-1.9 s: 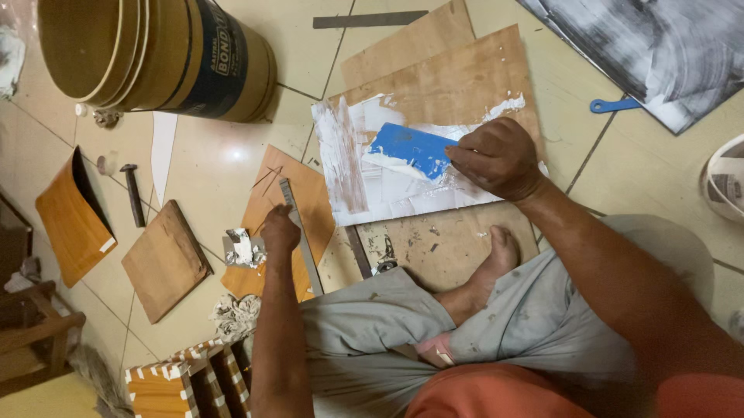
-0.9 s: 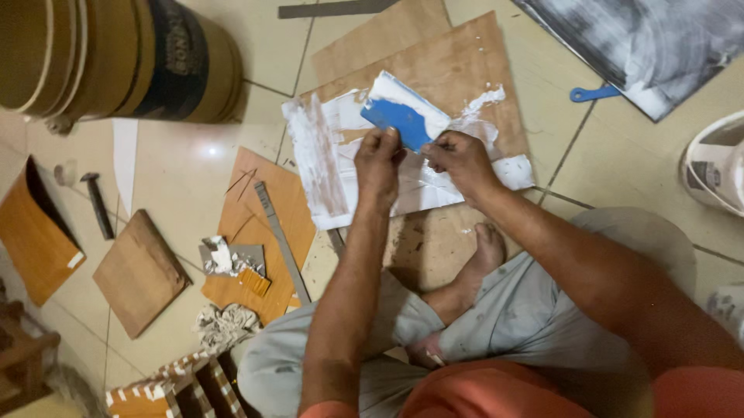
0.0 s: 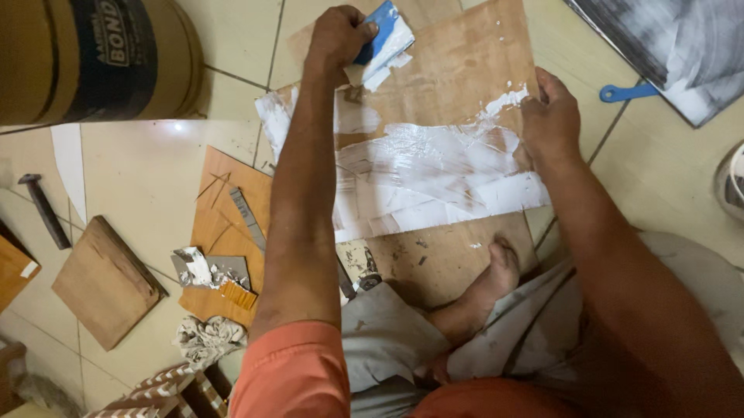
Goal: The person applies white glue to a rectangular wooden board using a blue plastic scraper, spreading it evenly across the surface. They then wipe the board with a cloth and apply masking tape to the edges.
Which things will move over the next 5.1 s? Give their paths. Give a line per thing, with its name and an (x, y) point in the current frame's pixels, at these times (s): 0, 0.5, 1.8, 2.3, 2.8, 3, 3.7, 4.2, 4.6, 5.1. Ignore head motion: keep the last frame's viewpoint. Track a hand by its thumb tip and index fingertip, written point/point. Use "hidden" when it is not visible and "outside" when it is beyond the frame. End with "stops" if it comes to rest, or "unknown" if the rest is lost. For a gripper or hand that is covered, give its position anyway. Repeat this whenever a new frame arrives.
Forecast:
blue plastic scraper: (387, 37) outside (261, 96) (291, 98) (294, 81) (304, 88) (232, 84) (383, 63) (307, 100) (291, 119)
left hand: (383, 22)/(371, 21) outside (264, 100)/(259, 105) (282, 110)/(280, 102) (279, 99)/(281, 95) (291, 104)/(291, 104) (224, 95)/(224, 90) (376, 52)/(366, 57) (302, 89)/(287, 93) (283, 115)/(280, 119)
right hand: (524, 97)/(531, 66) (521, 94)/(529, 61) (515, 87)/(523, 54) (514, 87)/(521, 57) (512, 87)/(522, 60) (512, 88)/(522, 58) (515, 87)/(522, 55) (520, 87)/(528, 57) stops

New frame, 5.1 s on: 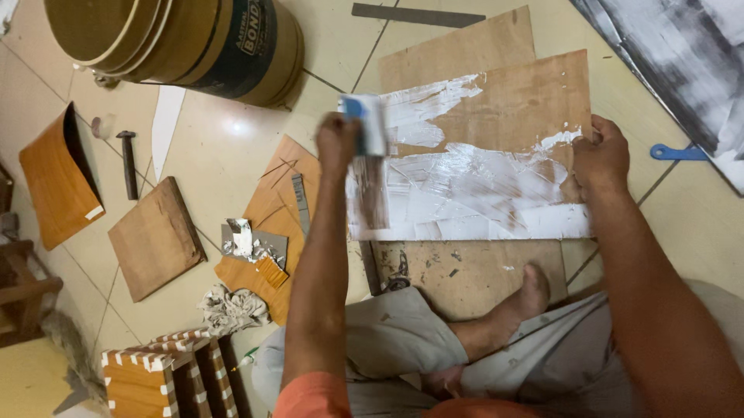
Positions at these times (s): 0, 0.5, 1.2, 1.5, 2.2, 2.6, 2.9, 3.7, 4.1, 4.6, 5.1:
blue plastic scraper: (364, 124) (338, 133) (333, 83) (338, 92) (391, 121) (411, 130) (437, 164) (477, 201) (423, 112) (380, 144) (431, 188)
left hand: (359, 119)/(355, 122) (333, 127)/(328, 128) (328, 67)/(324, 70) (329, 69)/(323, 69) (377, 123)/(374, 114) (410, 149)/(409, 147) (412, 166)/(417, 163) (450, 205)/(455, 201) (417, 128)/(421, 128) (387, 150)/(382, 159) (416, 207)/(419, 193)
right hand: (575, 136)/(585, 116) (577, 138)/(589, 118) (579, 139)/(591, 118) (581, 142)/(592, 121) (573, 136)/(584, 115) (572, 136)/(582, 115) (572, 133)/(582, 111) (572, 131)/(583, 109) (571, 131)/(582, 110) (568, 131)/(575, 110) (586, 121)/(580, 125)

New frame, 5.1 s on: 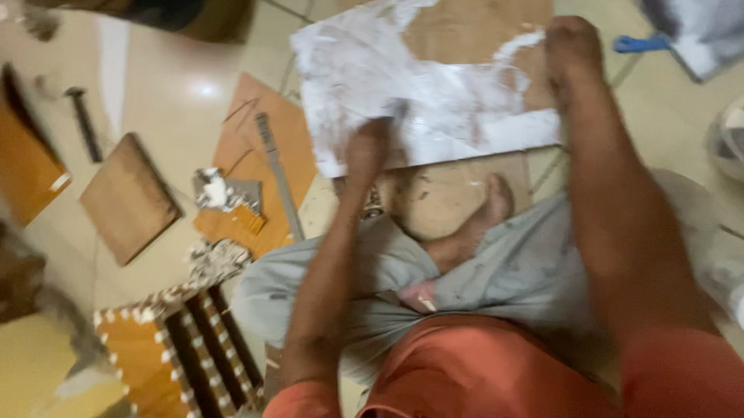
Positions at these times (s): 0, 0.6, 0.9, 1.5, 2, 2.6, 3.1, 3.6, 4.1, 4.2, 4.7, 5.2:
blue plastic scraper: (396, 113) (422, 104) (407, 110) outside (734, 146) (718, 135) (723, 147) (591, 44) (472, 35) (484, 38) (463, 78) (459, 80)
white glue bucket: (728, 142) (728, 142) (728, 142) (689, 121) (697, 141) (708, 150) (743, 138) outside outside stops
left hand: (383, 134)/(385, 119) (423, 116)/(417, 119) (399, 107)/(399, 111) (688, 127)/(700, 124) (709, 143)/(701, 145) (689, 151)/(686, 146) (717, 158)/(699, 142) (572, 66)/(559, 62) (499, 65)/(491, 63) (510, 51)/(503, 56) (463, 88)/(458, 86) (456, 87)/(452, 84)
right hand: (549, 20)/(545, 27) (548, 33)/(570, 0) outside outside outside outside outside outside outside outside outside (678, 282)/(687, 262)

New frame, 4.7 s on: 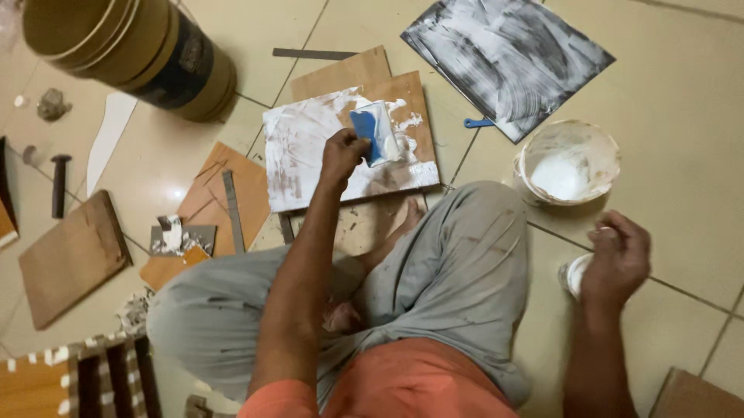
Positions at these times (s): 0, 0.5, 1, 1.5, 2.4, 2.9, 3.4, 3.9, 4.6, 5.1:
blue plastic scraper: (371, 132) (364, 128) (322, 150) (349, 120) (299, 126) (379, 96) (300, 117) (376, 109) (420, 86) (396, 97)
left hand: (371, 138)/(368, 138) (363, 131)/(361, 131) (318, 154)/(315, 153) (347, 120)/(340, 129) (297, 124)/(290, 126) (388, 122)/(384, 110) (305, 123)/(300, 128) (378, 124)/(372, 109) (422, 101)/(420, 102) (379, 105)/(383, 93)
right hand: (605, 231)/(613, 216) (506, 237)/(506, 222) (445, 143)/(451, 136) (427, 109)/(425, 105) (435, 118)/(428, 119) (431, 123)/(425, 117) (430, 121)/(426, 117) (436, 119)/(426, 116) (438, 111)/(427, 111) (435, 112)/(421, 114)

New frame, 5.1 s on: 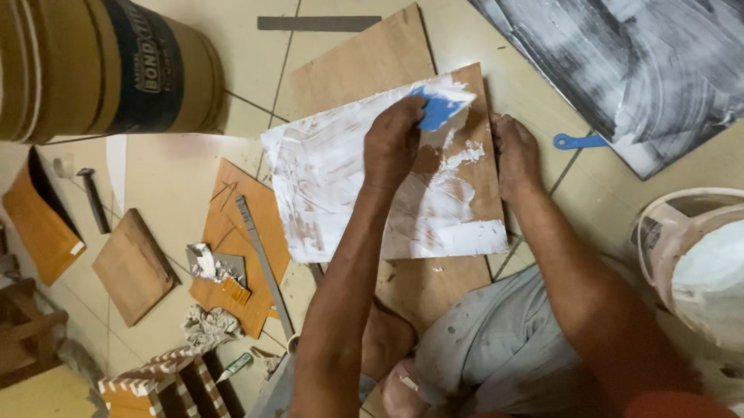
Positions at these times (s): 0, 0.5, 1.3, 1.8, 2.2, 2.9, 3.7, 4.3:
blue plastic scraper: (441, 107) (436, 82) (459, 68) (451, 79) (502, 99) (465, 9) (323, 150) (300, 168)
left hand: (414, 120)/(419, 106) (433, 103)/(436, 92) (452, 90)/(452, 92) (434, 99)/(437, 94) (481, 128)/(490, 118) (444, 17)/(449, 11) (323, 160)/(320, 161) (298, 184)/(295, 174)
right hand: (504, 112)/(480, 109) (505, 113)/(480, 110) (523, 105)/(485, 106) (528, 99)/(488, 102) (532, 98)/(496, 97) (533, 102)/(490, 106) (532, 104)/(502, 106) (540, 98)/(508, 103)

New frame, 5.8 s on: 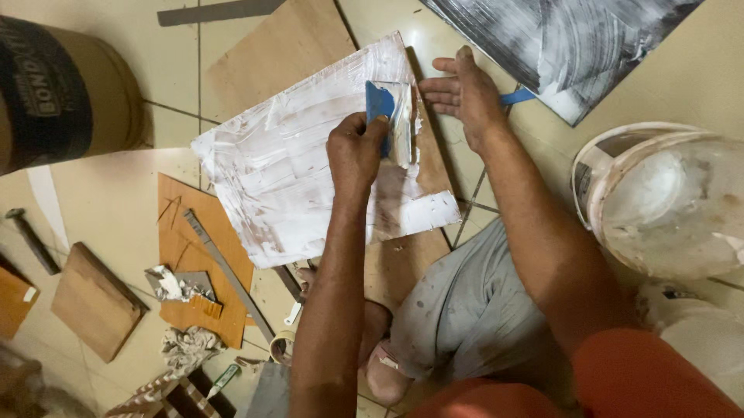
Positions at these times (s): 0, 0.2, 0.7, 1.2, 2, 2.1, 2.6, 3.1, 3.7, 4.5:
blue plastic scraper: (389, 120) (380, 95) (448, 119) (399, 85) (409, 109) (421, 155) (420, 141) (419, 193) (414, 234) (402, 110)
left hand: (381, 120)/(380, 123) (376, 113)/(373, 108) (461, 142)/(460, 141) (382, 109)/(388, 101) (392, 141)/(398, 129) (418, 183)/(420, 169) (405, 176)/(407, 157) (392, 212)/(402, 196) (394, 242)/(402, 230) (381, 121)/(385, 119)
right hand: (467, 46)/(434, 62) (488, 34)/(454, 46) (561, 14)/(517, 15) (463, 49)/(446, 51) (458, 51)/(434, 58) (457, 52)/(435, 57) (457, 51)/(434, 55) (455, 54)/(435, 59) (449, 60)/(429, 61) (465, 56)/(423, 64)

